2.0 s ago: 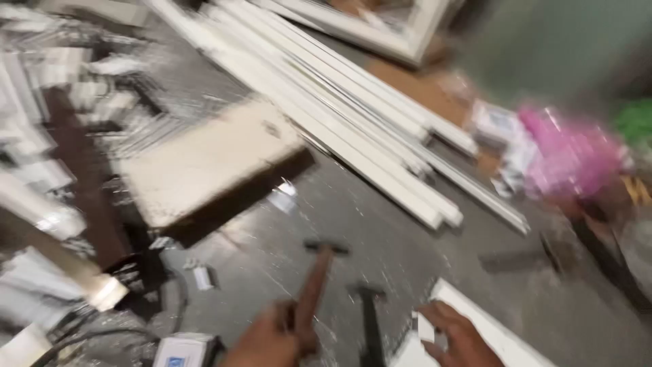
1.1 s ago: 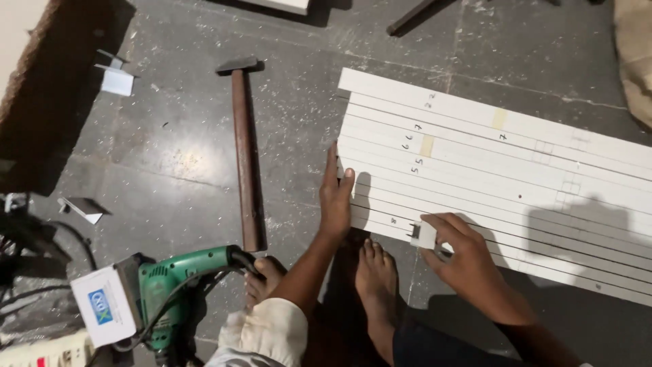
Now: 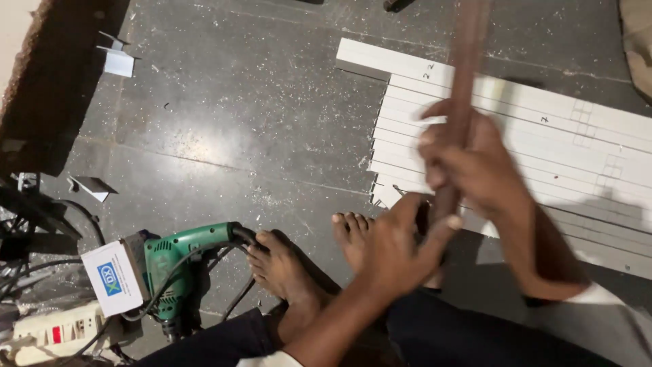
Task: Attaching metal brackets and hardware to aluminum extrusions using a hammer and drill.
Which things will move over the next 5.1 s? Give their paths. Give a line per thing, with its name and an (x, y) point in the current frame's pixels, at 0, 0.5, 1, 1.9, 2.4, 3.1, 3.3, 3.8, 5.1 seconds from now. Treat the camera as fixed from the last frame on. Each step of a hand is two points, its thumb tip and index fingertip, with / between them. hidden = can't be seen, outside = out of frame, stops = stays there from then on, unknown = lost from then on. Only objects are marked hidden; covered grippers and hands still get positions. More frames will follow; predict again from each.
wooden-handled hammer: (461, 102) (547, 207) (519, 239) (481, 284) (484, 279) (477, 256) (472, 252) (461, 238) (454, 240)
small white metal bracket: hidden (400, 192) (395, 181) (399, 187) (398, 188) (399, 188) (400, 193) (399, 192) (391, 181)
left hand: (422, 204)/(397, 188) (397, 193)/(392, 180) (399, 193)/(397, 171) (394, 194)/(394, 175) (392, 193)/(394, 177) (394, 193)/(391, 181) (395, 197)/(392, 182) (394, 198)/(390, 181) (383, 188)/(389, 172)
right hand: (419, 143)/(419, 120) (508, 255)/(512, 256) (537, 293)/(541, 282) (491, 326)/(491, 314) (488, 314)/(485, 306) (479, 298)/(490, 279) (477, 293)/(481, 271) (475, 267)/(482, 231) (468, 270)/(474, 232)

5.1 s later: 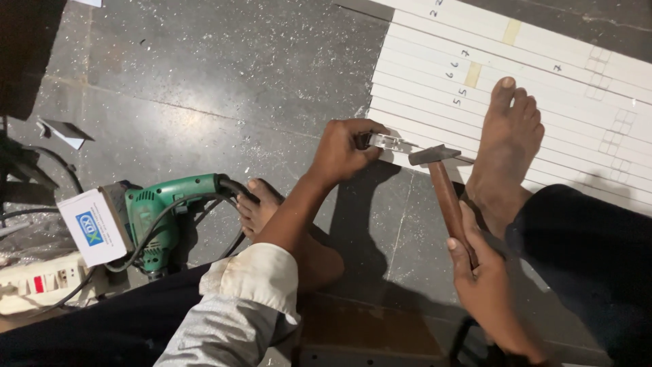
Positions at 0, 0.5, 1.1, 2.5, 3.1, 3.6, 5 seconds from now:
wooden-handled hammer: (450, 212) (446, 217) (441, 219) (445, 214) (437, 194) (435, 200) (453, 208)
right hand: (451, 241)/(463, 204) (445, 248)/(457, 210) (441, 248)/(453, 212) (444, 245)/(454, 207) (447, 226)/(458, 190) (438, 234)/(448, 194) (450, 242)/(466, 204)

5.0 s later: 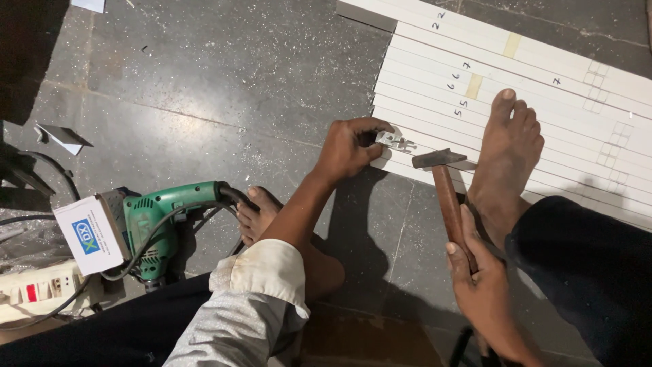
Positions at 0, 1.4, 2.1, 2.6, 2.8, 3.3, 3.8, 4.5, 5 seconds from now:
wooden-handled hammer: (451, 214) (447, 199) (442, 218) (440, 218) (441, 219) (438, 204) (422, 190) (444, 207) (439, 210)
small white metal bracket: (390, 140) (389, 136) (380, 134) (380, 136) (381, 137) (383, 139) (380, 134) (378, 109) (383, 124)
left hand: (380, 148)/(389, 129) (376, 144)/(378, 124) (372, 145)/(380, 125) (376, 147)/(381, 128) (377, 147)/(382, 129) (376, 149)/(380, 133) (377, 147)/(380, 129) (373, 125)/(375, 104) (375, 133)/(381, 116)
right hand: (449, 248)/(464, 210) (442, 233)/(459, 198) (441, 248)/(455, 212) (439, 252)/(453, 215) (440, 252)/(455, 214) (438, 236)/(453, 197) (427, 224)/(446, 185) (439, 244)/(457, 207) (436, 244)/(451, 206)

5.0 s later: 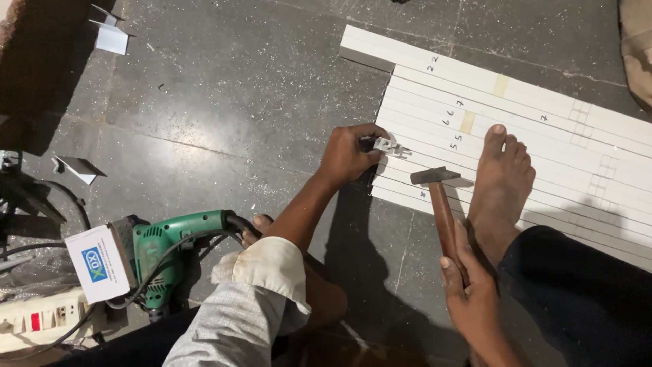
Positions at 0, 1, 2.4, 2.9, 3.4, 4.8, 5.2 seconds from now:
wooden-handled hammer: (445, 228) (441, 203) hidden hidden hidden (519, 226) (516, 230)
small white metal bracket: (387, 146) (390, 147) hidden (357, 142) (370, 129) (393, 145) (393, 144)
right hand: (444, 262)/(457, 224) (440, 239)/(454, 198) unknown

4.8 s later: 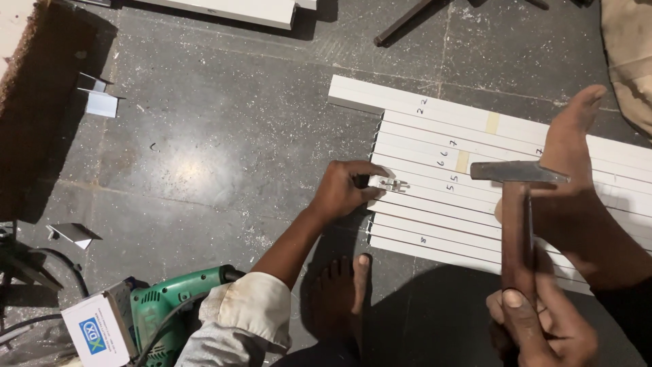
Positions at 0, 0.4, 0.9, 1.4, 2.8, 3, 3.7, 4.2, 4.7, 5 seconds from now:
wooden-handled hammer: (517, 250) (516, 254) (481, 253) (432, 234) (437, 228) (436, 232) (436, 236) (432, 230) (419, 221) (424, 219)
right hand: (510, 285)/(525, 249) (509, 287)/(521, 252) (482, 286)/(499, 251) (432, 276)/(445, 236) (435, 256)/(452, 230) (433, 255)/(451, 231) (430, 263)/(447, 236) (431, 264)/(447, 233) (416, 259)/(428, 224) (415, 254)/(429, 219)

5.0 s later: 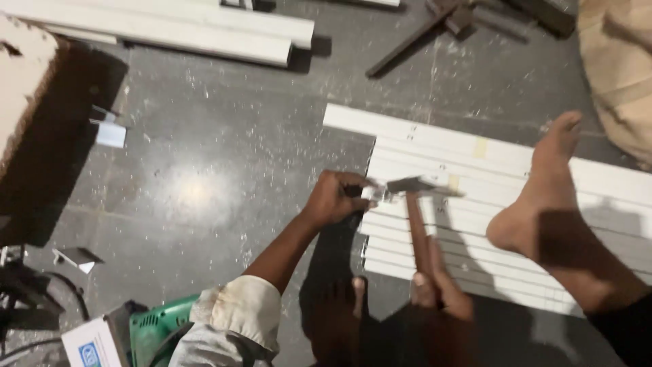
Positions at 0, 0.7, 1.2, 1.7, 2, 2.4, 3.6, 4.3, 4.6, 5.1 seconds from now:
wooden-handled hammer: (419, 236) (424, 242) (419, 246) (420, 247) (421, 243) (423, 230) (426, 239) (423, 237) (419, 237) (412, 215)
small white metal bracket: (376, 194) (374, 188) (371, 187) (372, 187) (371, 186) (369, 187) (373, 178) stops
left hand: (371, 205)/(372, 186) (371, 196)/(375, 180) (371, 198)/(375, 181) (373, 195)/(374, 181) (371, 196)/(375, 181) (370, 197)/(374, 182) (373, 189)/(375, 171) stops
right hand: (411, 273)/(424, 236) (425, 270)/(436, 240) (420, 269)/(433, 242) (419, 271)/(430, 242) (420, 271)/(431, 241) (415, 269)/(432, 235) (423, 268)/(437, 239) (421, 264)/(436, 237) (417, 264)/(431, 235) (404, 254)/(418, 220)

